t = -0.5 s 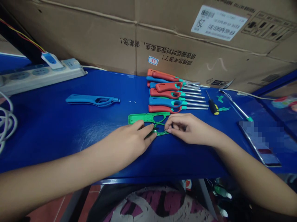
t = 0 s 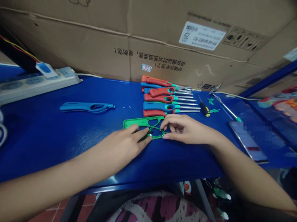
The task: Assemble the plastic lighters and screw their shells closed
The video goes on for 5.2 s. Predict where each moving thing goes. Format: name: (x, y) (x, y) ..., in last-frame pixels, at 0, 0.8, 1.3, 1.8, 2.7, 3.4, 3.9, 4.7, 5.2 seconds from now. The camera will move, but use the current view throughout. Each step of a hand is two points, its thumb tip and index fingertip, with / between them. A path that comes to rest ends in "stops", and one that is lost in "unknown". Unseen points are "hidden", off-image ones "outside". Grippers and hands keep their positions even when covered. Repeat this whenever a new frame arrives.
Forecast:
small teal plastic trigger: (214, 111) (189, 118) (174, 123) (171, 123) (155, 133) (155, 134) (155, 134) (153, 133) (152, 134)
left hand: (135, 145)/(150, 139) (143, 141)/(153, 137) (146, 142)/(153, 137) (148, 139)/(151, 131) (148, 140)/(152, 134) (148, 141)/(151, 134) (148, 141)/(153, 131) (152, 137)/(152, 135) (148, 140)/(152, 132)
right hand: (164, 136)/(163, 130) (208, 105)/(208, 104) (174, 127)/(178, 123) (175, 127)/(175, 127) (161, 135)/(162, 138) (162, 137)/(162, 140) (159, 139)/(159, 131) (163, 140)/(153, 129) (164, 140)/(160, 136)

